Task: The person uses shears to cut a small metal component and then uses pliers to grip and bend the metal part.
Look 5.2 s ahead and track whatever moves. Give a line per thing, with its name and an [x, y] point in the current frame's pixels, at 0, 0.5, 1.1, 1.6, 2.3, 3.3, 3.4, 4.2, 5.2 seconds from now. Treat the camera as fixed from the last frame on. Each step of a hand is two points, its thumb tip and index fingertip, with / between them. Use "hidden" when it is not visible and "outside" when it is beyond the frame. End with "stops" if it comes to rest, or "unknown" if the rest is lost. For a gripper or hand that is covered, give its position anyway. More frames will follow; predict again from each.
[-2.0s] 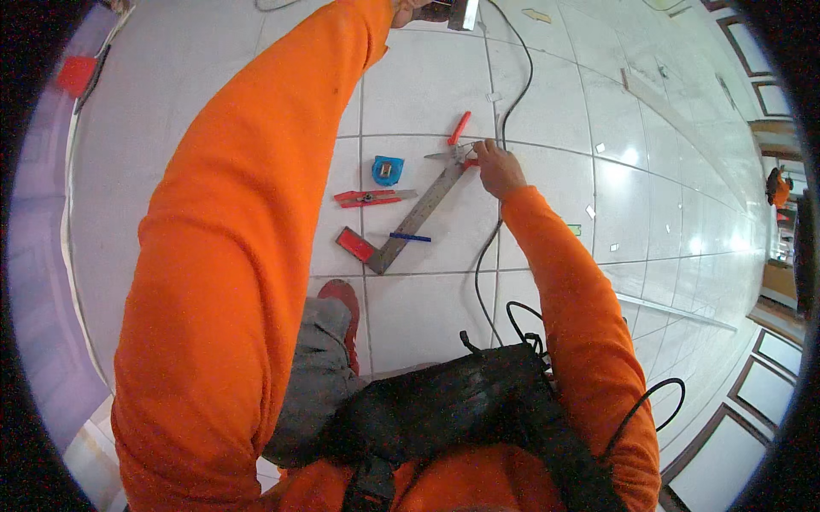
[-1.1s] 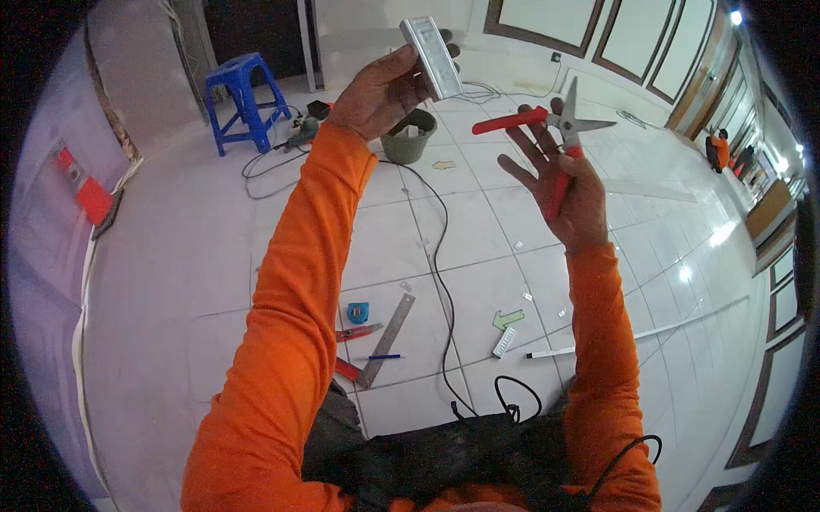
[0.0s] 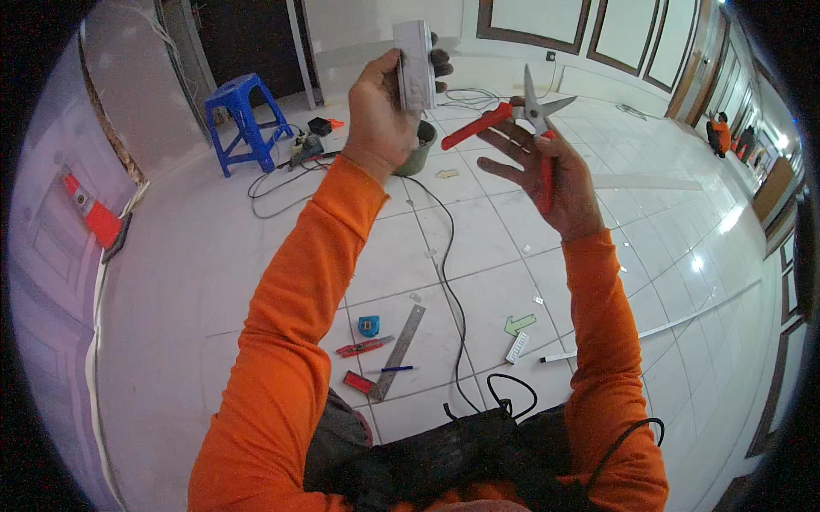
red-handled shears: [530, 113] [535, 127] [473, 170] [486, 158] [489, 156] [491, 154] [491, 154] [490, 160] [493, 162]
short embossed silver metal profile: [414, 67] [444, 87] [408, 57] [443, 66] [459, 83] stops
left hand: [388, 51]/[422, 39] [421, 77]/[454, 68] [390, 50]/[396, 47] [429, 61]/[431, 57] [447, 78]/[451, 74] [453, 81]/[451, 83] [452, 80]/[451, 82] [455, 78]/[454, 73] [453, 79]/[455, 72]
right hand: [540, 133]/[510, 105] [529, 131]/[497, 116] [459, 200]/[455, 196] [472, 189]/[460, 180] [474, 186]/[461, 172] [473, 183]/[466, 176] [473, 182]/[466, 175] [471, 178]/[463, 183] [460, 175]/[464, 187]

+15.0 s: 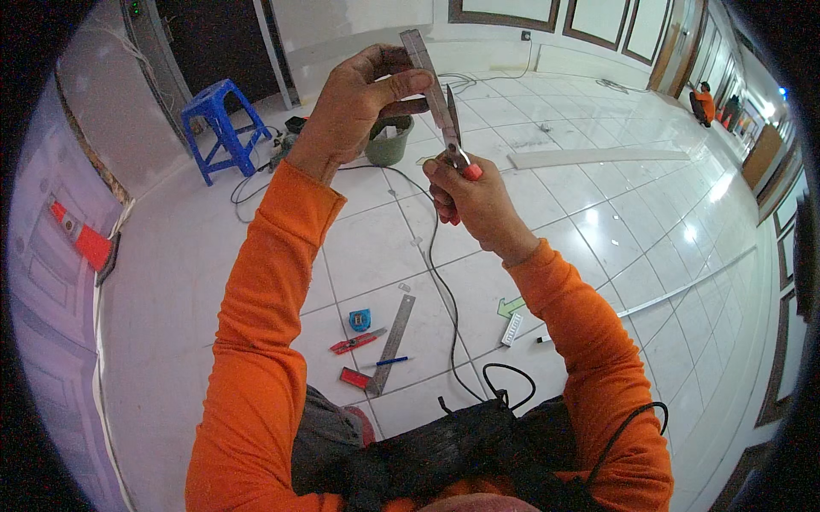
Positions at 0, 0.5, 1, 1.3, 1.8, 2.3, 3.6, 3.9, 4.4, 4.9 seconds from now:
short embossed silver metal profile: [427, 78] [425, 78] [426, 70] [415, 67] [402, 61] [406, 62] [429, 82] [432, 79] [403, 63] [421, 72]
left hand: [426, 78]/[421, 66] [421, 74]/[421, 67] [408, 66]/[423, 58] [395, 60]/[414, 52] [388, 56]/[397, 53] [394, 58]/[404, 53] [429, 80]/[425, 77] [424, 73]/[427, 70] [392, 57]/[401, 55] [410, 62]/[420, 61]
right hand: [425, 164]/[432, 182] [424, 164]/[423, 174] [425, 167]/[426, 159] [428, 171]/[430, 164] [430, 166]/[442, 183] [430, 164]/[437, 181] [428, 160]/[440, 183] [429, 162]/[435, 167] stops

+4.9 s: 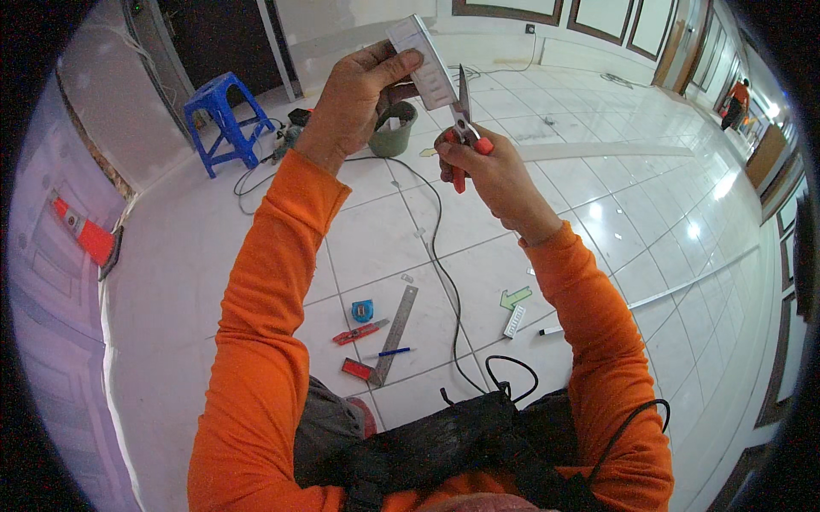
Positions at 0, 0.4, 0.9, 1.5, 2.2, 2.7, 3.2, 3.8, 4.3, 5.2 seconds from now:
left hand: [413, 52]/[423, 51] [417, 53]/[425, 51] [418, 59]/[425, 48] [423, 59]/[431, 54] [407, 54]/[416, 52] [414, 60]/[424, 57] [404, 56]/[421, 49] [421, 63]/[432, 57] [423, 66]/[432, 57] [426, 69]/[434, 55]

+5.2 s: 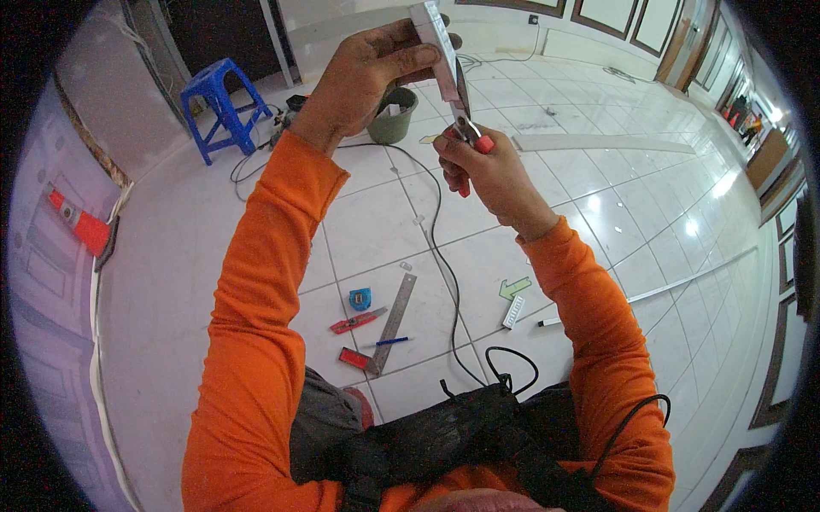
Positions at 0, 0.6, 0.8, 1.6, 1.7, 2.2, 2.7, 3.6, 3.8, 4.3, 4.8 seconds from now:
red-handled shears: [466, 128] [467, 125] [465, 126] [464, 125] [462, 124] [465, 121] [446, 137] [456, 129] stops
short embossed silver metal profile: [437, 50] [433, 47] [434, 49] [436, 48] [424, 36] [413, 38] [397, 30] [417, 51] [419, 53] stops
left hand: [432, 52]/[441, 39] [429, 54]/[439, 39] [427, 53]/[437, 39] [422, 52]/[431, 37] [412, 42]/[420, 21] [395, 50]/[413, 28] [389, 36]/[395, 24] [415, 57]/[421, 47] [417, 61]/[421, 50] [420, 62]/[425, 52] [424, 70]/[425, 54]
right hand: [436, 142]/[442, 157] [435, 141]/[442, 154] [434, 138]/[435, 151] [434, 142]/[439, 149] [434, 140]/[439, 143] [444, 141]/[442, 137] [430, 161]/[431, 157] [437, 148]/[437, 151] [437, 151]/[436, 150] [434, 145]/[432, 146] [430, 146]/[431, 152]

